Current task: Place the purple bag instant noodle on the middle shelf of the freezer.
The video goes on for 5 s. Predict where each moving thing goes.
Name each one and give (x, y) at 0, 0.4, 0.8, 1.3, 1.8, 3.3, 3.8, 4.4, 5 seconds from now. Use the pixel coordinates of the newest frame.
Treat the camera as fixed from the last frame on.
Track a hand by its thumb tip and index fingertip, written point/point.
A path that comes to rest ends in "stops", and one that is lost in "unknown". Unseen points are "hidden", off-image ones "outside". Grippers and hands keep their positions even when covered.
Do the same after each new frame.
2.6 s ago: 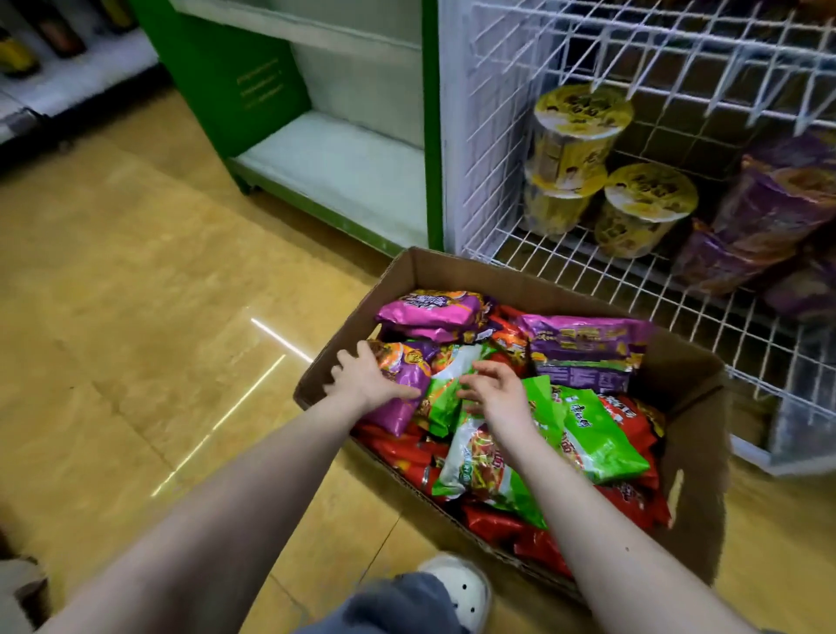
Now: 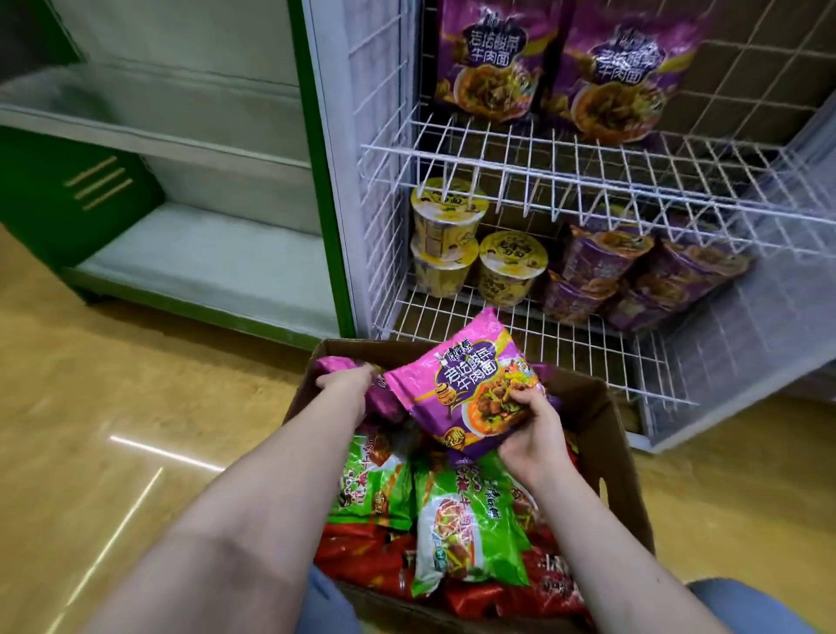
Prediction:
purple instant noodle bag: (465, 386) (505, 380) (592, 326) (645, 238) (606, 223) (628, 108) (631, 130) (609, 134) (600, 138)
purple instant noodle bag: (366, 386) (408, 369) (487, 288) (553, 161) (511, 159) (498, 67) (497, 89) (488, 88) (481, 88)
left hand: (384, 364)/(343, 379) (433, 356)/(420, 337) (540, 270)/(542, 255) (692, 166)/(559, 165) (612, 200)/(555, 178) (489, 51)/(480, 42) (470, 74)/(452, 54) (474, 66)/(444, 58) (575, 92)/(548, 100)
right hand: (497, 392)/(500, 382) (549, 376)/(545, 371) (636, 315)/(610, 305) (694, 215)/(641, 207) (688, 211)/(754, 212) (659, 38)/(655, 101) (655, 77)/(670, 112) (635, 86)/(657, 109) (636, 65)/(661, 110)

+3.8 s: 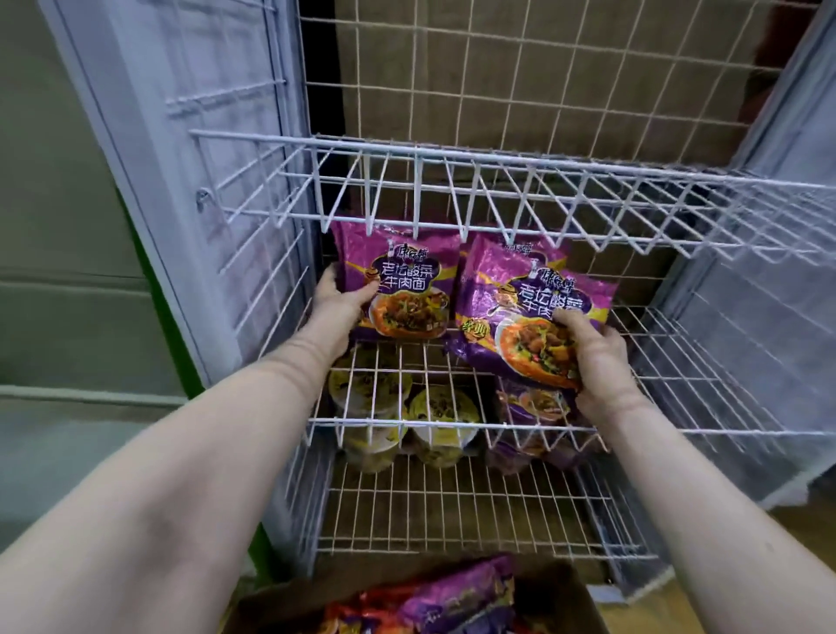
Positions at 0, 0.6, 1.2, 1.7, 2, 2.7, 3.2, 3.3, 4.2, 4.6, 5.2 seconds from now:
purple instant noodle bag: (533, 320) (514, 321) (508, 324) (523, 305) (523, 281) (507, 285) (517, 276) stops
purple instant noodle bag: (460, 599) (460, 599) (460, 599) (460, 599) (460, 599) (460, 599) (460, 599) (460, 599) (460, 599) (465, 598) (483, 623)
left hand: (376, 289)/(354, 266) (378, 274)/(346, 264) (481, 312)/(455, 307) (508, 315)/(467, 282) (509, 291)/(471, 258) (490, 296)/(448, 267) (531, 314)/(515, 284) (526, 333)/(515, 305) outside outside outside
right hand: (550, 304)/(566, 319) (534, 310)/(554, 315) (533, 305)/(557, 313) (585, 301)/(577, 309) (573, 280)/(572, 278) (550, 295)/(562, 277) (563, 288)/(559, 279) (555, 317)/(547, 308) outside/(411, 625) outside/(439, 570) outside/(472, 613)

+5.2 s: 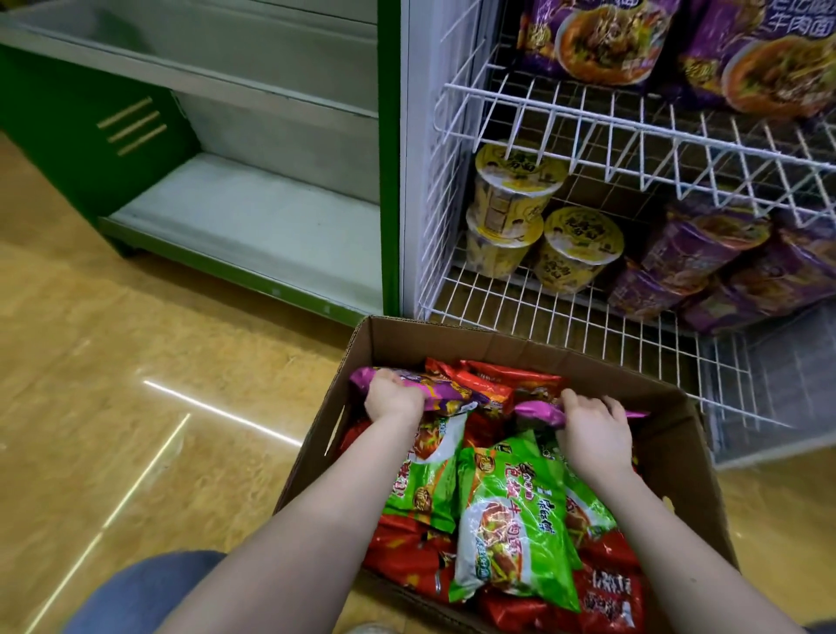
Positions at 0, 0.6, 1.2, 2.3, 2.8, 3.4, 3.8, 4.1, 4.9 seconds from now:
purple instant noodle bag: (418, 390) (505, 370) (529, 386) (587, 104) outside (588, 13) (593, 7) (599, 2) (590, 24)
purple instant noodle bag: (568, 414) (564, 398) (579, 371) (593, 217) (674, 97) (711, 61) (719, 70) (781, 61) (818, 77)
left hand: (416, 392)/(407, 385) (501, 387)/(473, 342) (561, 481)/(540, 354) (601, 170)/(593, 151) outside/(681, 4) outside/(660, 8) (623, 11)/(625, 17) outside (573, 12)/(543, 11)
right hand: (569, 422)/(564, 399) (560, 370)/(583, 373) (561, 353)/(545, 373) (660, 214)/(655, 204) (809, 40)/(779, 54) outside/(816, 9) outside/(825, 46) outside outside

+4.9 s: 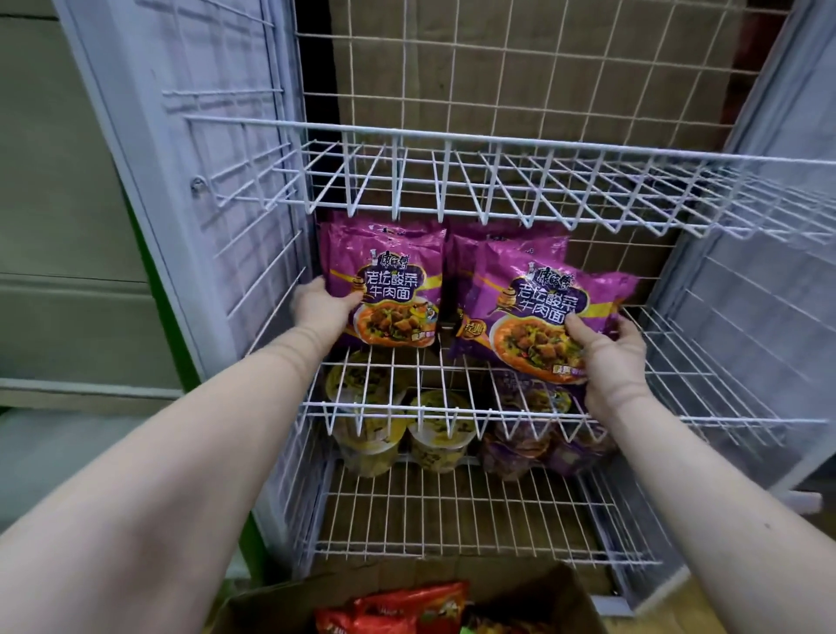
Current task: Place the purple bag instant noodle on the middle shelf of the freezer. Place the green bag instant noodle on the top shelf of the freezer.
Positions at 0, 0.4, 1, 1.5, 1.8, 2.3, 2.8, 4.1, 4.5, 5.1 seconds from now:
purple instant noodle bag: (539, 318) (529, 313) (522, 304) (505, 299) stops
left hand: (366, 293)/(346, 288) (402, 284)/(387, 232) (502, 320)/(465, 270) (494, 322)/(450, 274) (498, 313)/(448, 273) (506, 321)/(499, 301) (421, 606)/(428, 595) outside outside outside/(357, 621)
right hand: (564, 311)/(595, 304) (550, 313)/(566, 306) (547, 293)/(563, 299) (536, 312)/(552, 296) (546, 305)/(562, 292) (556, 345)/(552, 315) (486, 626)/(476, 605) outside outside outside

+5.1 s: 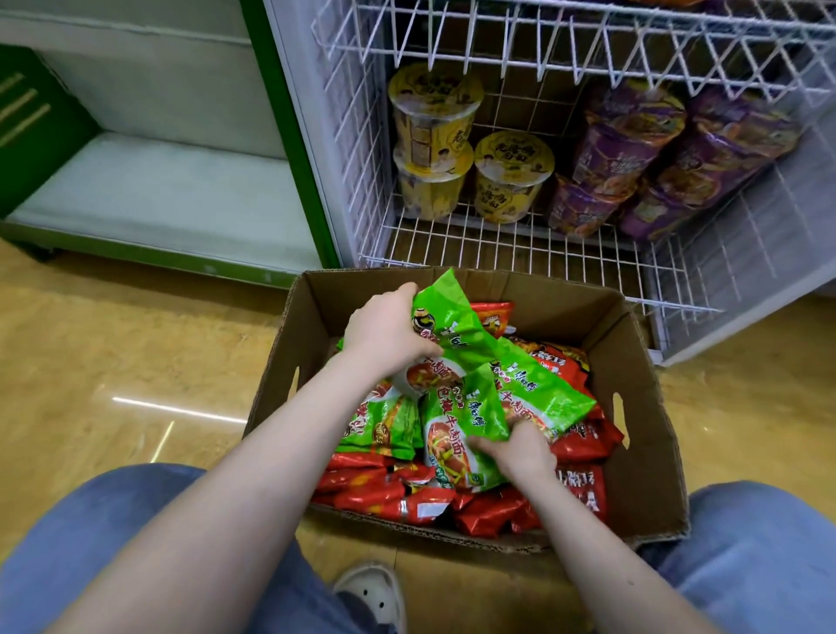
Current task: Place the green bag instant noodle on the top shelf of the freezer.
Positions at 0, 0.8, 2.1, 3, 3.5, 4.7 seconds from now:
green instant noodle bag: (441, 337) (420, 240) hidden hidden outside outside
green instant noodle bag: (462, 429) (529, 323) hidden hidden hidden outside
left hand: (444, 348)/(414, 288) (422, 246)/(387, 209) unknown
right hand: (463, 435)/(504, 423) (556, 361)/(580, 304) unknown

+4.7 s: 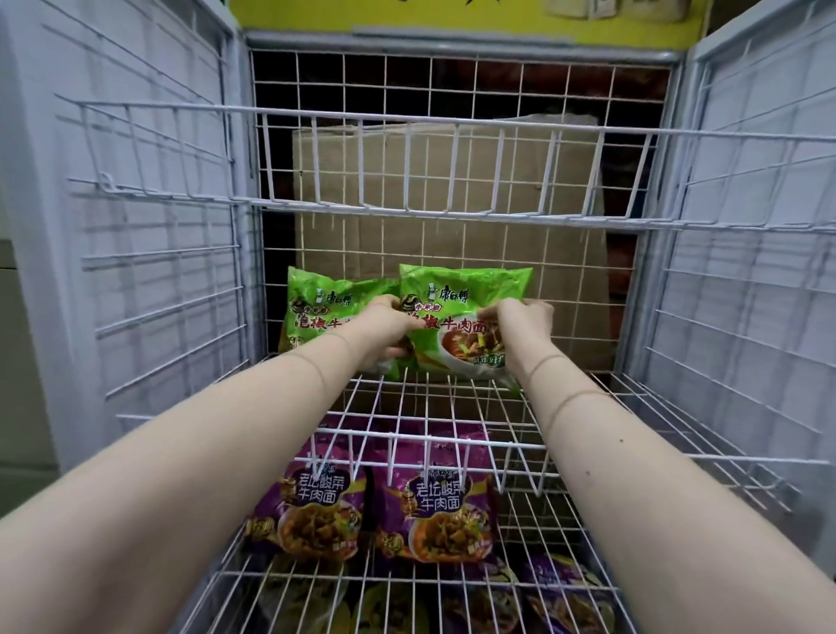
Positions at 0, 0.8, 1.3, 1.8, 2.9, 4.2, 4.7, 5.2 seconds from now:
left hand: (427, 325)/(406, 303) (437, 352)/(420, 314) (434, 325)/(420, 295) (314, 457)/(314, 439) outside outside outside outside/(300, 632)
right hand: (481, 312)/(512, 304) (472, 326)/(476, 319) (472, 271)/(459, 272) (442, 456)/(411, 446) outside outside outside outside

